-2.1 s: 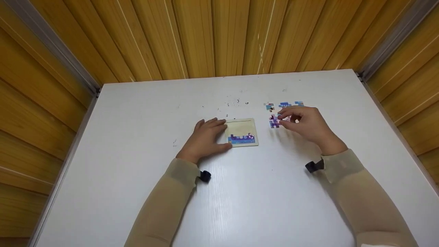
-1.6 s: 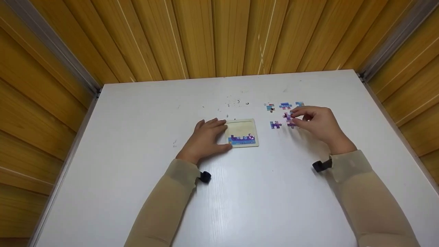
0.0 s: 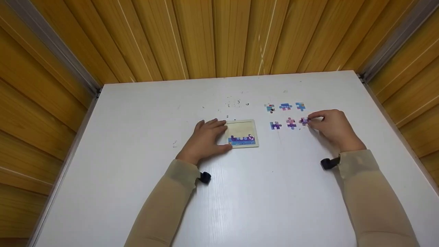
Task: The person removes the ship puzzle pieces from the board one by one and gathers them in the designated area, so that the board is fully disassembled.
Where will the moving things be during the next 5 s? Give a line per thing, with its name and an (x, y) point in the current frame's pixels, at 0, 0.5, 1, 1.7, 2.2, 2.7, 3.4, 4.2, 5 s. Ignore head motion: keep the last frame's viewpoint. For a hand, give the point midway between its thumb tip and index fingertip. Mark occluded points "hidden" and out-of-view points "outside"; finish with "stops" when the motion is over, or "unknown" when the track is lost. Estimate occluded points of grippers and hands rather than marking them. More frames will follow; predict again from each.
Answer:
right hand: (312, 123) (313, 123) (308, 119) (280, 109) (265, 105) (253, 115) (244, 127) (238, 137) (237, 142)

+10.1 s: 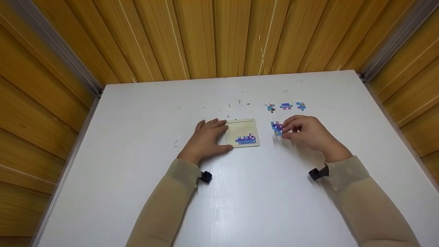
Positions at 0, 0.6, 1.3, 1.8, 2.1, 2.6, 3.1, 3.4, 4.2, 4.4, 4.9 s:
blue and purple corner puzzle piece: (278, 130) (278, 138) stops
right hand: (285, 138) (286, 144) (287, 146) (288, 147) (287, 148) (286, 145) (277, 137) (269, 132) (249, 129) (248, 130) (247, 133)

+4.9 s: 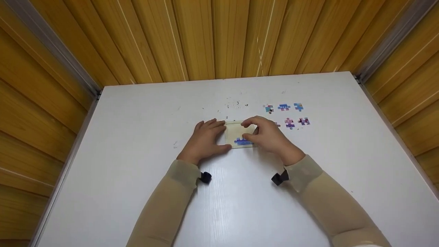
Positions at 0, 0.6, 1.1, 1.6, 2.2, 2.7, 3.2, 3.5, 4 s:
right hand: (246, 133) (243, 140) (242, 143) (242, 144) (242, 144) (242, 144) (242, 144) (243, 142) (248, 140)

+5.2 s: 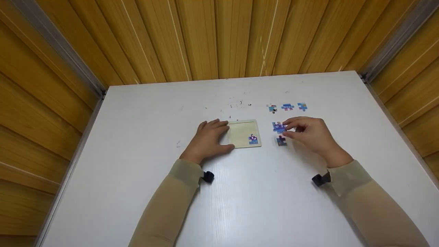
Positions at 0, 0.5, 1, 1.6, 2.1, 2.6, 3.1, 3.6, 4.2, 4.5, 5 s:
blue edge puzzle piece with three tabs: (281, 128) (290, 127) (295, 130) (297, 136) stops
right hand: (287, 134) (296, 132) (302, 134) (303, 140) (304, 141) (304, 142) (304, 142) (304, 142) (301, 134) (294, 127) (279, 119)

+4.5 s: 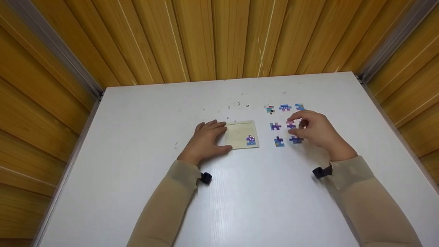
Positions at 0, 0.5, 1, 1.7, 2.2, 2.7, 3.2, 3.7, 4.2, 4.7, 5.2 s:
blue corner puzzle piece with life ring: (250, 140) (250, 140) (250, 140) (250, 140) (250, 140) (251, 140) (251, 141) (251, 140) (250, 141) (249, 141) (254, 128)
right hand: (292, 128) (276, 120) (262, 122) (254, 132) (251, 138) (251, 141) (251, 144) (251, 143) (250, 144) (250, 142) (254, 130)

